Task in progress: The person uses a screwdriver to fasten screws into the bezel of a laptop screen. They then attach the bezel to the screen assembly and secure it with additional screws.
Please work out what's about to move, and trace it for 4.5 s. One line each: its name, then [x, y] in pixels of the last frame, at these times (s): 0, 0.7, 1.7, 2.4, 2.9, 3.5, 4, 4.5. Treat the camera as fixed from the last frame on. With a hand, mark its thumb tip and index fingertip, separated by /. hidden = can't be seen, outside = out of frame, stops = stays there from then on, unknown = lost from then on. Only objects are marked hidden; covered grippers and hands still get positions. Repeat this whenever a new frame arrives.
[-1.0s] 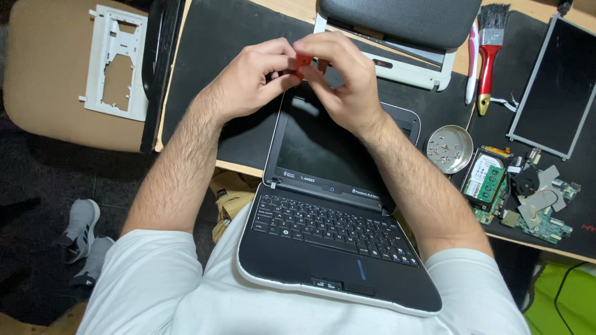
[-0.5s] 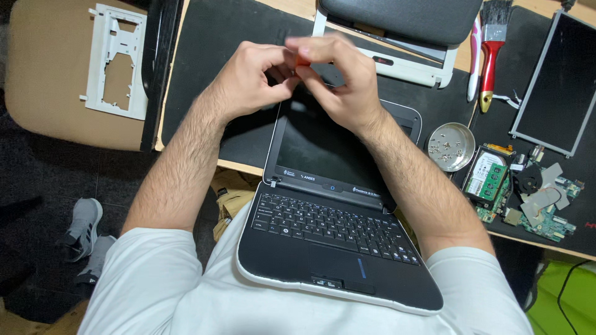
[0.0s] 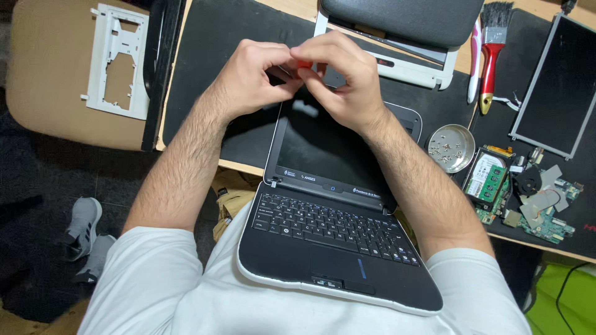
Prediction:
orange-red screwdriver: [304, 64] [312, 64] [305, 62] [302, 66] [302, 65] [312, 64] [483, 142] [495, 144]
left hand: [302, 79]/[298, 79] [313, 78]/[302, 77] [312, 77]/[297, 76] [290, 89]/[294, 81] [289, 86]/[293, 84] [299, 82]/[288, 84] [304, 72]/[304, 75] [383, 134]/[393, 119]
right hand: [304, 64]/[294, 55] [300, 61]/[315, 57] [299, 65]/[308, 59] [300, 74]/[303, 54] [299, 72]/[307, 53] [308, 76]/[309, 38] [464, 136]/[525, 131] [483, 142]/[525, 137]

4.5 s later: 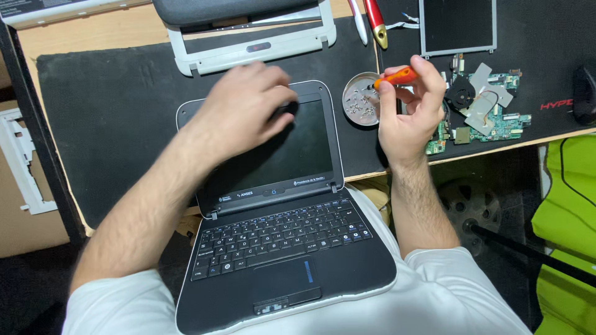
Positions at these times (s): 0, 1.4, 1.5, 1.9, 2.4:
orange-red screwdriver: [395, 79] [382, 103] [382, 103] [379, 103] [376, 114]
left hand: [291, 119]/[293, 99] [333, 131]/[330, 128] [332, 131]/[330, 129] [333, 130]/[331, 128] [328, 129]/[325, 129]
right hand: [386, 81]/[415, 60] [379, 103]/[413, 79] [378, 104]/[412, 79] [375, 104]/[409, 80] [362, 118]/[408, 92]

